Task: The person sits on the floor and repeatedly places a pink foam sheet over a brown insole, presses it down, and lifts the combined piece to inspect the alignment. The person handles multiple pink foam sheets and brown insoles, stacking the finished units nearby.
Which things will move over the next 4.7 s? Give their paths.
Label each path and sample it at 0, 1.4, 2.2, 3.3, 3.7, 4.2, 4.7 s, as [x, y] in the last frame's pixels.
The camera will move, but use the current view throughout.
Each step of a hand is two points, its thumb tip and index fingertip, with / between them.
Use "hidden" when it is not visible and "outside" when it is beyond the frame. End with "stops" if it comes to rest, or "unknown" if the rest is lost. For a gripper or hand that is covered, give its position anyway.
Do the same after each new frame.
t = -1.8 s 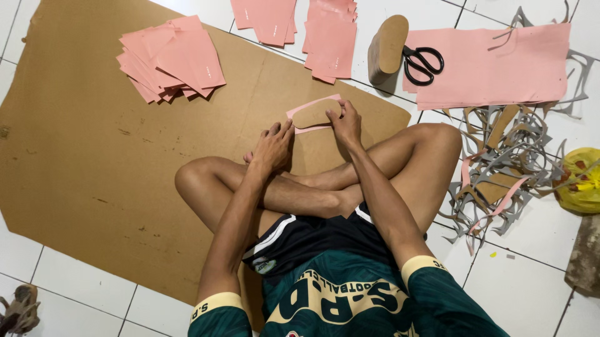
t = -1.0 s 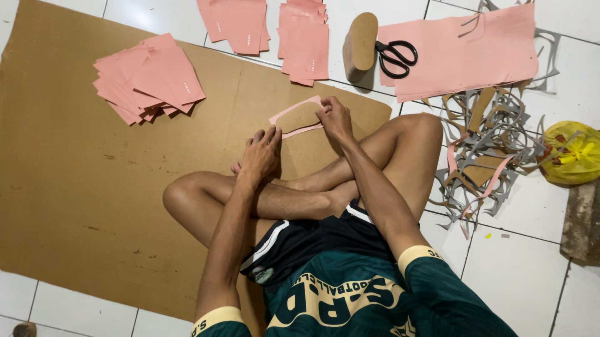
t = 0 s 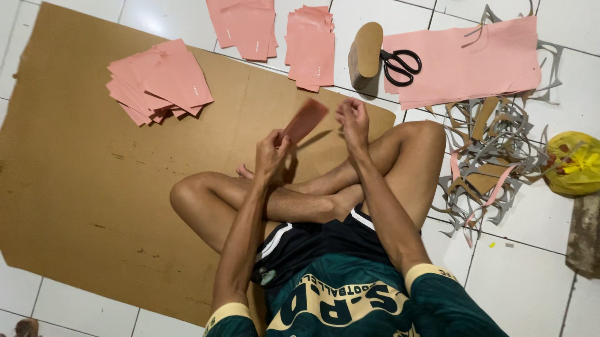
pink foam sheet: [305, 121] [306, 55] [299, 62] [299, 135] [296, 121] [292, 120] [289, 126]
left hand: [288, 137]/[286, 134] [296, 125]/[299, 124] [287, 131]/[291, 138] [290, 168]/[274, 149] [311, 167]/[297, 144] [306, 182]/[291, 154] [301, 161]/[287, 140]
right hand: [343, 98]/[342, 97] [314, 58]/[314, 36] [307, 62]/[306, 46] [319, 115]/[329, 105] [301, 138]/[310, 117] [275, 151]/[277, 120] [289, 90]/[284, 80]

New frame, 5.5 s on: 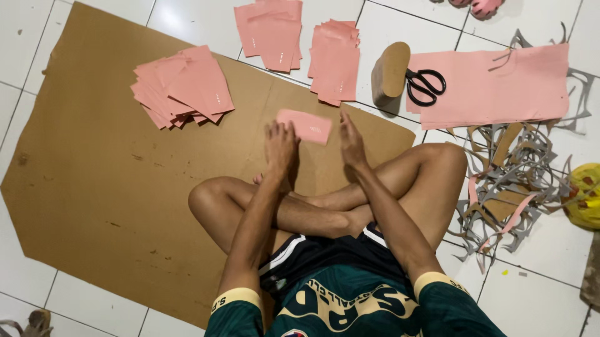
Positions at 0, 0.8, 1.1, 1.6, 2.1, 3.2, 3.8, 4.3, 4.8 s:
pink foam sheet: [305, 126] [307, 132] [309, 130] [315, 135] [315, 112] [205, 80] [213, 87] stops
pink foam sheet: [337, 73] [337, 73] [337, 73] [337, 73] [337, 73] [337, 73] [337, 73] [335, 73] [328, 114]
left hand: [300, 136]/[290, 118] [304, 153]/[290, 129] [298, 159]/[291, 130] [304, 155]/[296, 131] [309, 148]/[303, 136] [202, 111]/[182, 113] [330, 119]/[326, 105] [332, 92]/[328, 67] [330, 116]/[326, 103]
right hand: [343, 123]/[341, 109] [309, 142]/[324, 111] [294, 165]/[297, 137] [325, 133]/[333, 112] [335, 139]/[333, 136] [334, 140]/[326, 138] [355, 104]/[355, 88] [359, 75]/[362, 75] [342, 120]/[336, 122]

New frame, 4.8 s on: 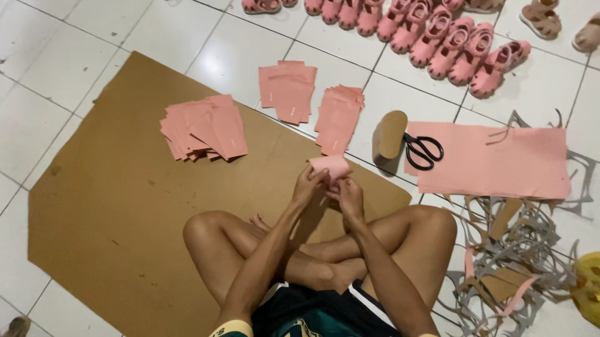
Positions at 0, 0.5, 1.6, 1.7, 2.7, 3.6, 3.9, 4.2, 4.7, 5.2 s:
pink foam sheet: [329, 168] [303, 189] [326, 217] [326, 218] [325, 216] [339, 198] [338, 198] [331, 194] [315, 185] [319, 187]
brown insole: [392, 134] [392, 134] [392, 134] [392, 134] [392, 134] [392, 134] [392, 134] [392, 134] [395, 133] [327, 196]
left hand: [326, 172]/[325, 160] [300, 204]/[301, 199] [312, 206]/[314, 204] [310, 205]/[313, 202] [304, 198]/[312, 206] [319, 214]/[316, 213] [309, 207]/[316, 208] [303, 206]/[307, 206] [296, 203]/[292, 198] [327, 210]/[326, 212]
right hand: [339, 176]/[334, 178] [386, 185]/[380, 192] [329, 210]/[333, 204] [328, 210]/[333, 204] [329, 207]/[333, 199] [353, 188]/[358, 186] [352, 190]/[357, 187] [349, 179]/[357, 172] [381, 149]/[405, 135] [328, 215]/[330, 206]

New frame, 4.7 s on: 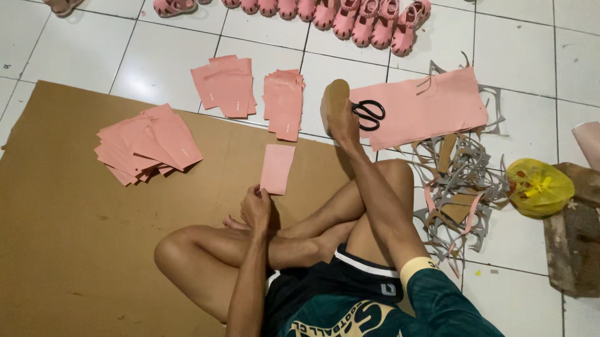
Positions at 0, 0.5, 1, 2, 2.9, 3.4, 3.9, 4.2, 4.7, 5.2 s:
brown insole: [336, 101] [292, 176] [317, 185] [370, 203] [341, 178] [334, 170] [396, 197] [378, 186] stops
left hand: [263, 189]/[258, 186] [294, 186]/[294, 188] [318, 193]/[318, 186] [366, 205]/[360, 190] [328, 187]/[326, 194] [314, 186]/[318, 179] [375, 204]/[376, 203] [359, 195]/[361, 195] [362, 199]/[363, 205] [362, 201]/[363, 195]
right hand: [328, 117]/[345, 98] [296, 189]/[296, 181] [328, 170]/[327, 166] [396, 188]/[392, 183] [350, 159]/[355, 160] [346, 160]/[344, 150] [432, 181]/[426, 176] [413, 183]/[396, 176] [405, 179]/[394, 175] [401, 180]/[393, 176]

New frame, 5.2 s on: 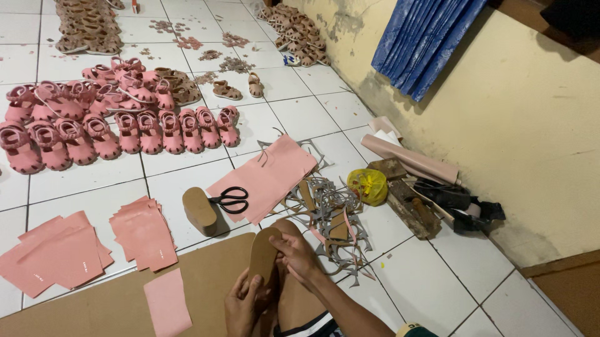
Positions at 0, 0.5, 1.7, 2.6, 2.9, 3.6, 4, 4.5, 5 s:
brown insole: [263, 257] [264, 258] [195, 283] [211, 276] [209, 277] [173, 279] [193, 268] [176, 284] [170, 295]
left hand: [257, 277]/[256, 271] [257, 281]/[251, 280] [183, 332]/[186, 333] [151, 323]/[151, 312] [141, 326]/[136, 307] [160, 329]/[123, 335] [157, 323]/[146, 314] outside/[148, 329] outside/[151, 324]
right hand: [274, 238]/[267, 239] [273, 239]/[267, 240] [207, 257]/[201, 253] [221, 256]/[218, 252] [218, 256]/[216, 253] [180, 260]/[173, 263] [208, 250]/[202, 253] [182, 270]/[186, 259] [175, 279]/[179, 268]

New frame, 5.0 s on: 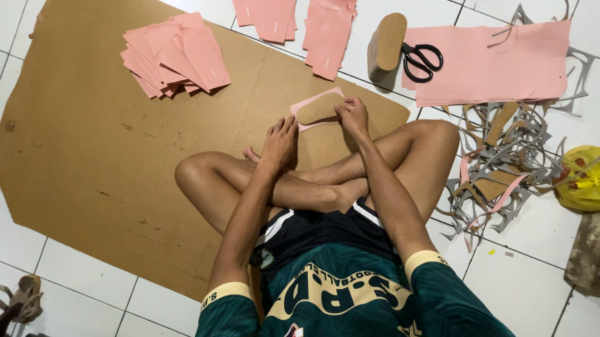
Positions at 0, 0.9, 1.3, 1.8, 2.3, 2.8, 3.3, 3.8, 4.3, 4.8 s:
pink foam sheet: [317, 109] [316, 108] [317, 109] [317, 109] [317, 108] [316, 108] [330, 94] [336, 69] [335, 93] [313, 101]
brown insole: [320, 109] [318, 108] [318, 109] [319, 109] [319, 109] [318, 109] [321, 105] [325, 100] [330, 93] [316, 108]
left hand: [294, 133]/[296, 117] [292, 131]/[293, 118] [292, 135]/[295, 118] [294, 137]/[297, 116] [293, 138]/[296, 116] [312, 142]/[297, 118] [314, 126]/[315, 116] [305, 99]/[311, 95] [300, 114]/[293, 97] [285, 102]/[294, 115]
right hand: [332, 99]/[340, 93] [331, 99]/[340, 94] [331, 101]/[341, 95] [331, 101]/[341, 96] [336, 99]/[342, 99] [333, 99]/[344, 94] [338, 83]/[343, 87] [344, 58]/[343, 56] [381, 75]/[370, 43] [335, 107]/[340, 82]

